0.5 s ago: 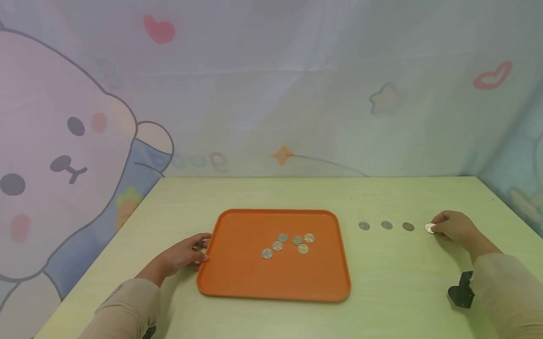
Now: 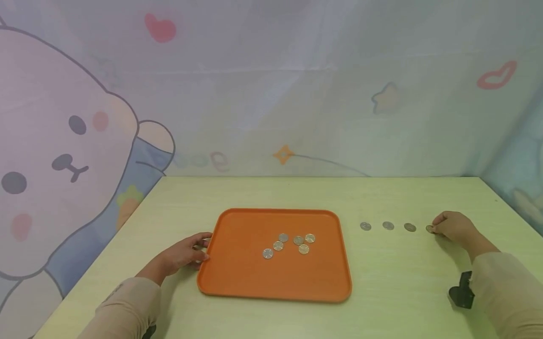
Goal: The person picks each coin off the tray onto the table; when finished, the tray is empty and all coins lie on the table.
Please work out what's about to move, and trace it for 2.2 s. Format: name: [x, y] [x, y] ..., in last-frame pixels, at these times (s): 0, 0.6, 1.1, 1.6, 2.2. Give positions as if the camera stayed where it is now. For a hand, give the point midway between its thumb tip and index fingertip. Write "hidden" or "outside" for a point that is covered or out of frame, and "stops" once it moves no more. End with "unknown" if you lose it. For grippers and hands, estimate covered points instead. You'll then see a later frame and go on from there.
right hand: [421, 225] [420, 216] [396, 210] [365, 214] unknown

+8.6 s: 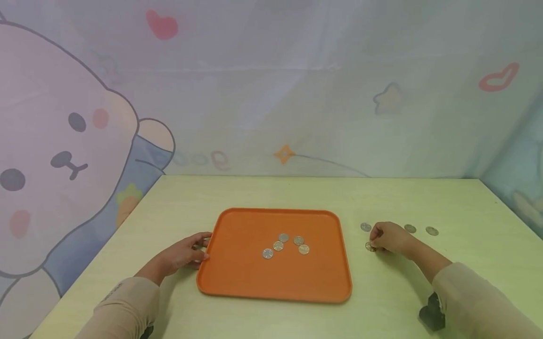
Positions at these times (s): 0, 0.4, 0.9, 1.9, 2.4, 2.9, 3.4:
right hand: [363, 238] [357, 232] [343, 230] [312, 237] [301, 243] [302, 244] unknown

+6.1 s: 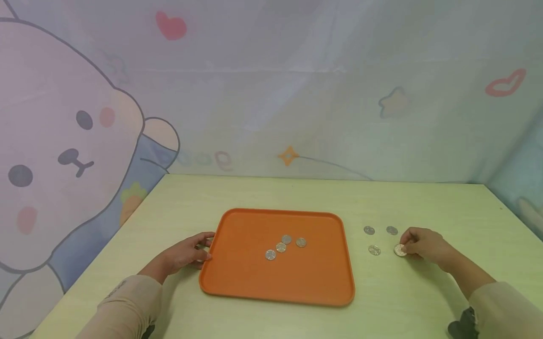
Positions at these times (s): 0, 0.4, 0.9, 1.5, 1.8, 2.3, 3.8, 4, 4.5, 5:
right hand: [390, 242] [388, 243] [388, 242] [379, 234] [365, 232] [337, 233] [298, 234] [296, 235] [298, 237] [302, 235]

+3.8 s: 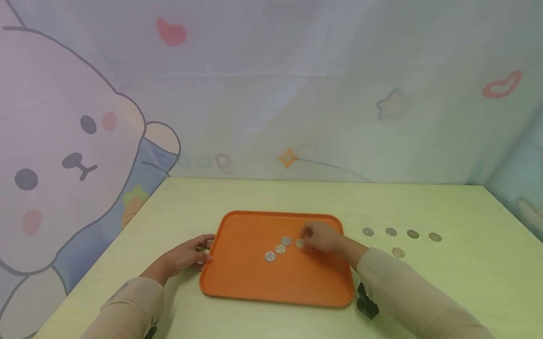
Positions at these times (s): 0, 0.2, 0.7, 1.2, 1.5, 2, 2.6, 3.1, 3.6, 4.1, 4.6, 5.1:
metal coin: [300, 244] [300, 244] [301, 245] [304, 245] [306, 244] [326, 244] [367, 242] [400, 244] [420, 250] stops
right hand: [297, 236] [296, 236] [298, 239] [302, 236] [302, 236] [322, 237] [360, 235] [391, 236] [410, 242] [411, 244] [411, 244] [408, 237]

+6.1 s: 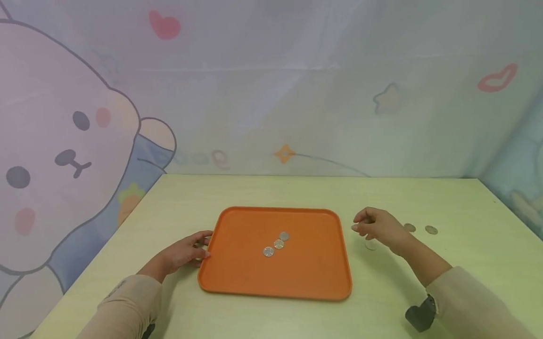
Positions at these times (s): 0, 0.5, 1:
right hand: [347, 221] [319, 220] unknown

